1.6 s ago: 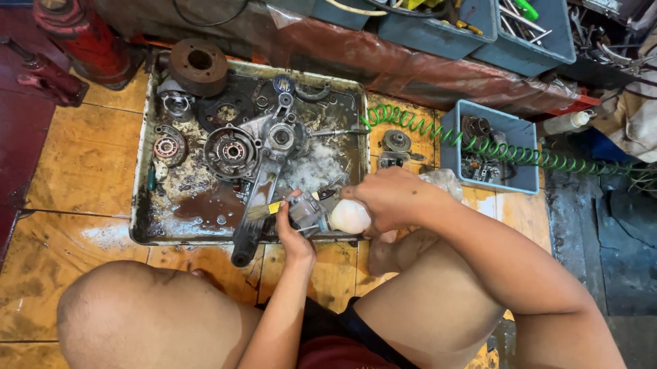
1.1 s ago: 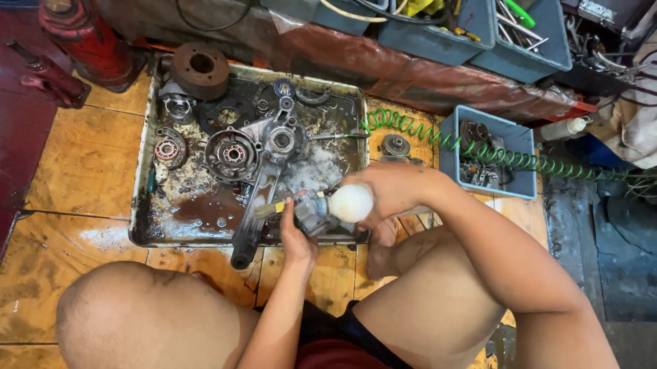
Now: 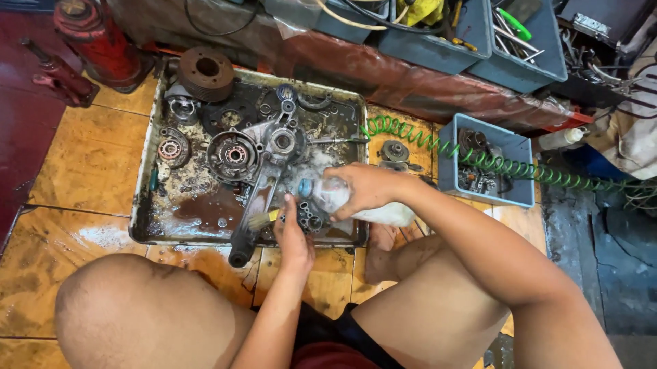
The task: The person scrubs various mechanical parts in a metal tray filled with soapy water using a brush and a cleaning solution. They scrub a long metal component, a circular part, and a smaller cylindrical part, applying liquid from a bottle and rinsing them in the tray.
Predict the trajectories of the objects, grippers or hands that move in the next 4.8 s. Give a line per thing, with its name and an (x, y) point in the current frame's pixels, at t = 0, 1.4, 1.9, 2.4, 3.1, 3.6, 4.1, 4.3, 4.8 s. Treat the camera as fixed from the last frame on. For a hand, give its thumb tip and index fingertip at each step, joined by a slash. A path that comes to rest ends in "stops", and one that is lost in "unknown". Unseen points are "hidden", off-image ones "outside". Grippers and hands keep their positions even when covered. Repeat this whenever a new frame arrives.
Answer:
clear plastic soap bottle with blue cap: (357, 202) (361, 212) (361, 212) (360, 212) (361, 211) (363, 209) (356, 221) stops
left hand: (287, 191)/(297, 198) (280, 204)/(289, 202) (279, 204)/(289, 203) (278, 203)/(287, 202) (284, 202)/(292, 200) (285, 201)/(292, 200) (287, 207)/(294, 202) stops
right hand: (337, 221)/(322, 184) (366, 238)/(355, 206) (367, 240)/(356, 207) (367, 239)/(354, 205) (366, 238)/(351, 206) (368, 237)/(352, 203) (361, 249)/(348, 215) (362, 244)/(352, 211) (367, 242)/(357, 210)

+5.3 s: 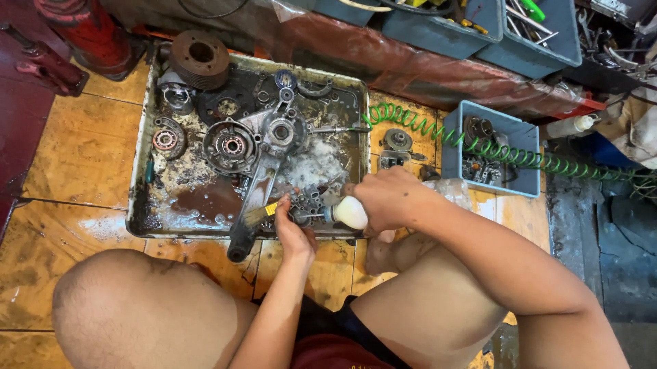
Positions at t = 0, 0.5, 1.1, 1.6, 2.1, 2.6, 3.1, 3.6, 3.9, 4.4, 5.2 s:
left hand: (291, 202)/(295, 194) (290, 203)/(294, 195) (291, 202)/(293, 195) (290, 202)/(292, 196) (275, 205)/(289, 196) (281, 205)/(290, 196) stops

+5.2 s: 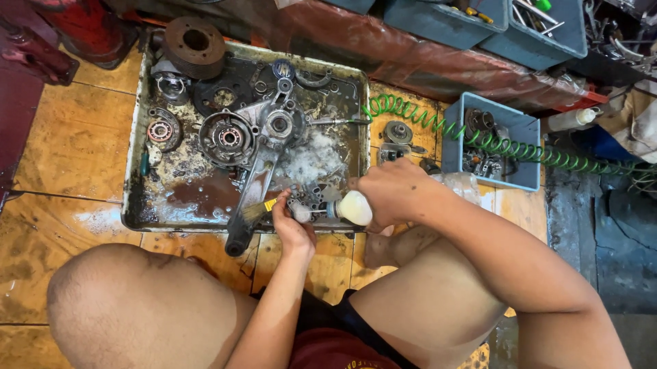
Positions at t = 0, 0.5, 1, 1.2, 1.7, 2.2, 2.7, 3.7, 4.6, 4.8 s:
clear plastic soap bottle with blue cap: (366, 206) (364, 191) (364, 170) (352, 182) (343, 199) (336, 201) stops
wooden paintbrush with yellow band: (271, 204) (270, 206) (270, 212) (272, 212) (275, 213) (273, 219) (286, 213) (320, 205) (307, 211) (306, 210)
small grey metal cylinder head with holes: (309, 201) (307, 203) (307, 205) (309, 208) (311, 209) (309, 215) (307, 221) (305, 208) stops
left hand: (282, 199)/(289, 191) (283, 199)/(289, 192) (279, 204)/(286, 198) (280, 208)/(288, 201) (284, 206)/(290, 200) (285, 208)/(288, 200) (280, 216)/(286, 206) (292, 200)/(292, 200) stops
right hand: (376, 233)/(361, 192) (369, 222)/(349, 188) (367, 184)/(359, 154) (358, 189)/(356, 167) (359, 204)/(353, 186) (321, 189)/(308, 187) (320, 201)/(305, 199) (329, 202)/(328, 195) (324, 216)/(309, 205) (324, 215)/(306, 203)

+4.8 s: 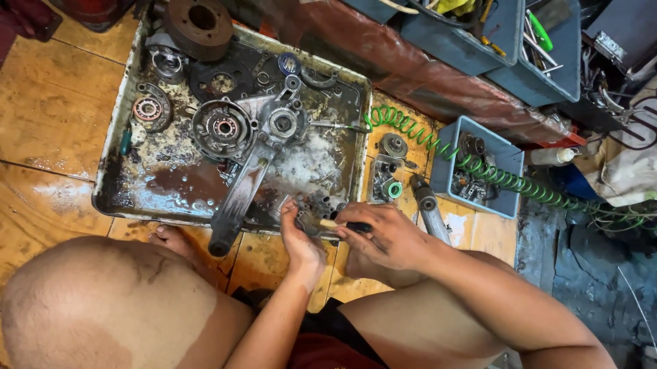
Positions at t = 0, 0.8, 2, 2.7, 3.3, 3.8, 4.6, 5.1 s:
wooden paintbrush with yellow band: (330, 223) (327, 220) (327, 223) (324, 226) (324, 223) (360, 205) (363, 197) (380, 159)
right hand: (347, 231)/(331, 216) (344, 230)/(330, 215) (337, 234)/(323, 221) (334, 238)/(324, 219) (340, 235)/(327, 222) (381, 194)/(375, 195) (386, 189)/(377, 189) (388, 158)/(386, 152)

